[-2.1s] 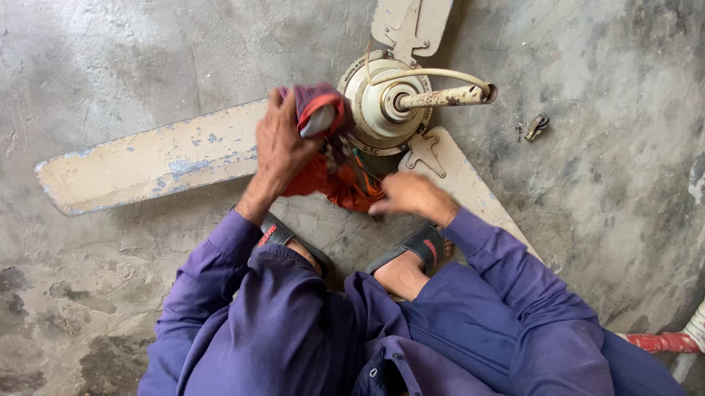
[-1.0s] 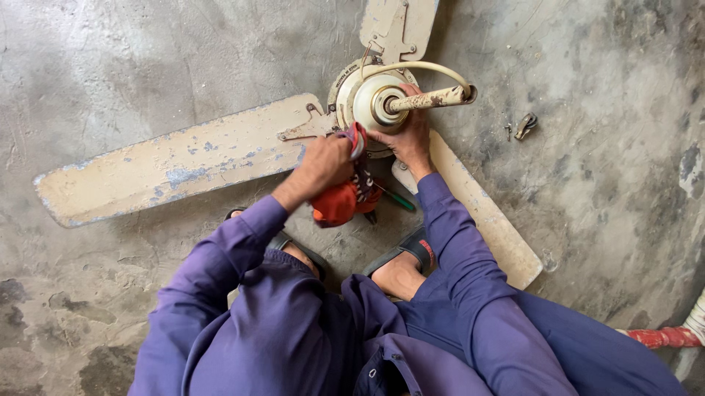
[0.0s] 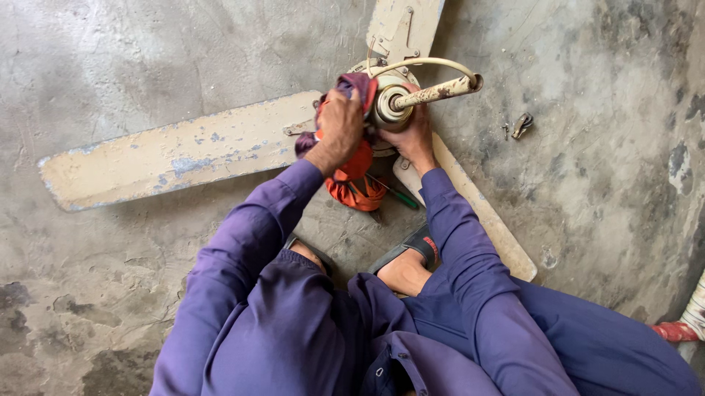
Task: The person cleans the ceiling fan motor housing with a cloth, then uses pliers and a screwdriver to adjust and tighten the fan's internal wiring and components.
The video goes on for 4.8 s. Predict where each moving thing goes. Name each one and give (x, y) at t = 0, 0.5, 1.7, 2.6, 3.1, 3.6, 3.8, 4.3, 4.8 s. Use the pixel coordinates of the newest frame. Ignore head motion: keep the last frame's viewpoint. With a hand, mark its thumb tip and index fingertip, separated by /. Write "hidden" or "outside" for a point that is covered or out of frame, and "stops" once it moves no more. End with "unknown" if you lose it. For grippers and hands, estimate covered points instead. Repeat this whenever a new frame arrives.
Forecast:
cream three-blade ceiling fan: (381, 107) (382, 104) (405, 107) (376, 89) (386, 92) (390, 90) (387, 88) (406, 85) (411, 83)
purple and orange cloth: (350, 148) (347, 184) (447, 212) (426, 113) (473, 131) (439, 152) (468, 187) (652, 198) (567, 163)
left hand: (353, 110)/(349, 90) (351, 154)/(349, 137) (413, 183)/(404, 151) (373, 140)/(368, 72) (383, 130)/(371, 69) (386, 128)/(370, 67) (382, 129)/(368, 67) (386, 127)/(377, 64) (388, 125)/(369, 62)
right hand: (373, 126)/(402, 83) (369, 126)/(409, 80) (398, 221)/(405, 161) (393, 136)/(413, 102) (452, 150)/(451, 117) (413, 192)/(403, 158) (454, 206)/(455, 201) (635, 207)/(675, 189) (497, 184)/(520, 158)

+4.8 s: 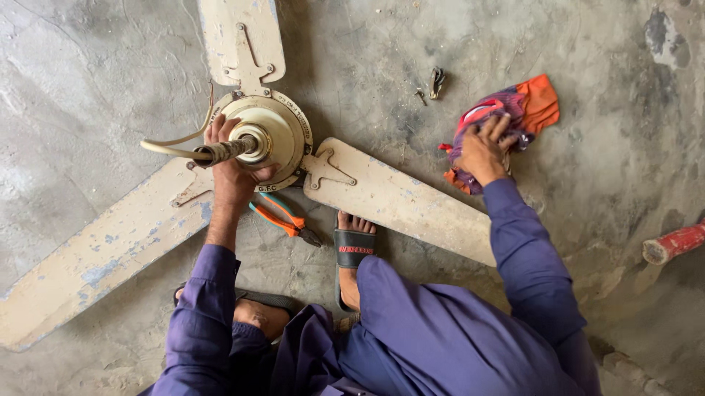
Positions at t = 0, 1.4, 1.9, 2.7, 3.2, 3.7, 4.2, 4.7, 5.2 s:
cream three-blade ceiling fan: (260, 140) (207, 192) (227, 229) stops
purple and orange cloth: (503, 126) (483, 210) stops
metal shackle with rubber pulley: (437, 82) (377, 178) (394, 334) (410, 293) (427, 280) (412, 279) (412, 279) (400, 270) (402, 275)
left hand: (284, 169)/(233, 120) (239, 184)/(192, 132) outside/(4, 151) (354, 342)/(371, 317) (380, 318)/(393, 296) (380, 307)/(390, 284) (324, 296)/(340, 275) (332, 244)/(330, 225) (285, 218)/(290, 209)
right hand: (455, 161)/(470, 122) (381, 205)/(365, 125) (388, 349)/(370, 280) (413, 300)/(401, 247) (443, 290)/(429, 230) (432, 285)/(402, 231) (417, 276)/(388, 230) (405, 279)/(385, 227) (404, 281)/(385, 235)

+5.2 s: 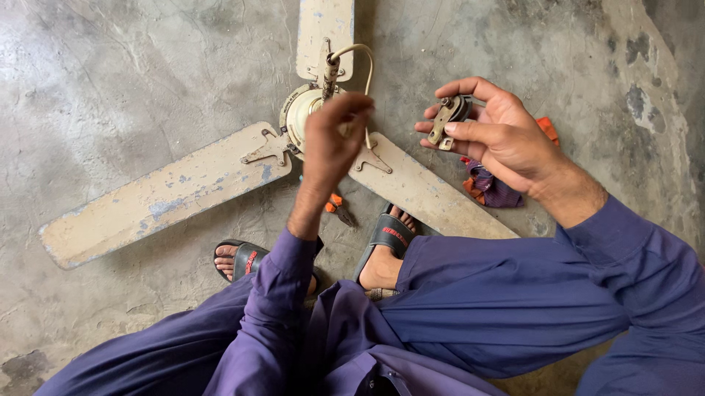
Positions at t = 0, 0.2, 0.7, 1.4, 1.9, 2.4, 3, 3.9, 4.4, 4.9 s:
cream three-blade ceiling fan: (319, 123) (319, 123) (313, 124) (296, 127) (292, 127) (290, 127) (293, 122) (299, 121) stops
metal shackle with rubber pulley: (448, 120) (440, 113) (390, 79) (339, 37) (339, 51) (335, 58) (332, 56) (330, 57) (324, 63) (325, 63)
left hand: (365, 111)/(371, 102) (303, 67)/(308, 49) (332, 83)/(326, 52) (332, 62)/(329, 37) (330, 64)/(328, 39) (326, 67)/(330, 49) (338, 84)/(329, 48) (330, 76)/(321, 52) (334, 79)/(321, 55) (335, 81)/(321, 56)
right hand: (449, 125)/(438, 95) (444, 121)/(433, 82) (387, 89)/(386, 51) (333, 55)/(346, 10) (337, 66)/(347, 18) (337, 69)/(340, 31) (338, 61)/(338, 31) (339, 72)/(328, 28) (342, 55)/(314, 45) (341, 54)/(316, 48)

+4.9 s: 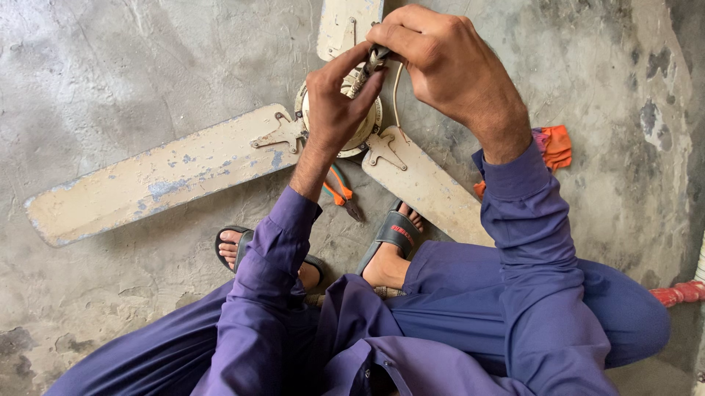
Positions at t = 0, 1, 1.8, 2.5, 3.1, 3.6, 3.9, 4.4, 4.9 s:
cream three-blade ceiling fan: (338, 114) (372, 108) (380, 98) (369, 105) (350, 112) stops
metal shackle with rubber pulley: (379, 53) (379, 47) (385, 45) (389, 40) (389, 42) stops
small metal bolt: hidden (478, 116) (474, 120) (469, 68) (406, 70) (404, 72) (401, 72) stops
left hand: (382, 71)/(372, 42) (383, 70)/(378, 41) (388, 68)/(384, 40) (389, 64)/(384, 35) (387, 67)/(380, 37) (389, 70)/(384, 39) stops
right hand: (403, 47)/(379, 37) (475, 77)/(472, 77) (469, 121)/(472, 122) (451, 77)/(470, 64) (404, 80)/(414, 84) (402, 82)/(408, 87) (394, 84)/(400, 78) (398, 81)/(407, 67) (402, 80)/(408, 65)

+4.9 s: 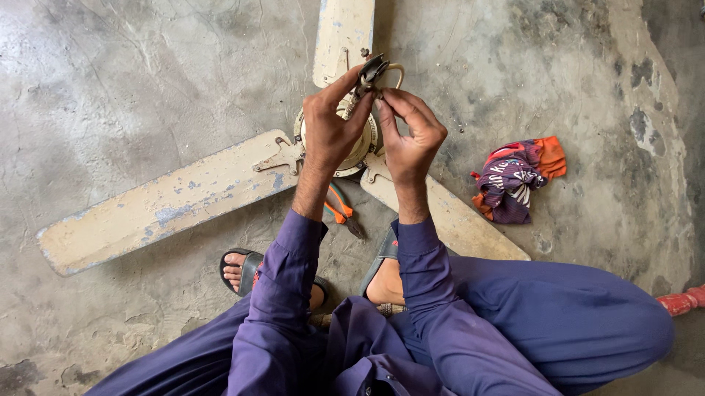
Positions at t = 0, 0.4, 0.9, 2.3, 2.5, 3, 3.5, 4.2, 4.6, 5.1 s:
cream three-blade ceiling fan: (335, 134) (336, 134) (332, 134) (307, 124) (307, 124) (309, 124) (313, 126) (324, 129) (348, 129) (356, 119)
metal shackle with rubber pulley: (372, 72) (374, 72) (369, 74) (379, 75) (378, 78) (383, 81) (377, 80) (377, 81) (379, 90) (372, 83)
small metal bolt: (377, 92) (380, 94) (375, 93) (358, 90) (357, 90) (353, 90) (345, 87) (352, 90) (369, 100) (380, 94)
left hand: (370, 95)/(366, 64) (372, 94)/(368, 64) (370, 95)/(365, 63) (363, 93)/(361, 74) (365, 98)/(361, 77) (368, 102)/(364, 78) (365, 101)/(362, 79) (369, 103)/(363, 82) (377, 110)/(362, 72) (372, 97)/(366, 69)
right hand: (383, 103)/(387, 89) (383, 102)/(389, 91) (381, 101)/(388, 90) (379, 92)/(385, 84) (379, 89)/(382, 86) (384, 82)/(378, 96) (376, 89)/(383, 82) (378, 87)/(381, 85) (398, 90)/(396, 76) (460, 134)/(471, 123)

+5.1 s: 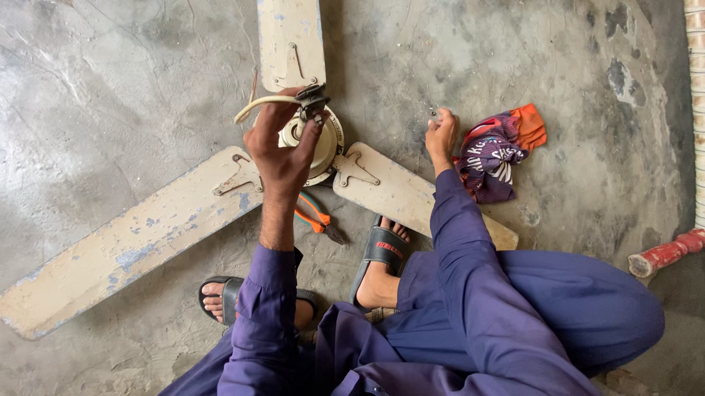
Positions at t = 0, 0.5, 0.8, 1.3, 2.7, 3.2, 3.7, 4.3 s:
cream three-blade ceiling fan: (300, 143) (304, 140) (296, 148) (283, 158) (275, 162) stops
small metal nut: (433, 111) (431, 115) (399, 97) (292, 164) (253, 193) (251, 198) (254, 192) (255, 189)
left hand: (315, 115)/(301, 87) (320, 120)/(304, 89) (324, 119)/(304, 91) (321, 116)/(300, 95) (318, 116)/(298, 101) stops
right hand: (430, 120)/(440, 107) (428, 118)/(431, 118) (399, 92)/(403, 93) (334, 122)/(337, 108) (319, 130)/(322, 120) (315, 135)/(327, 119) (316, 130)/(323, 117) (318, 130)/(324, 117)

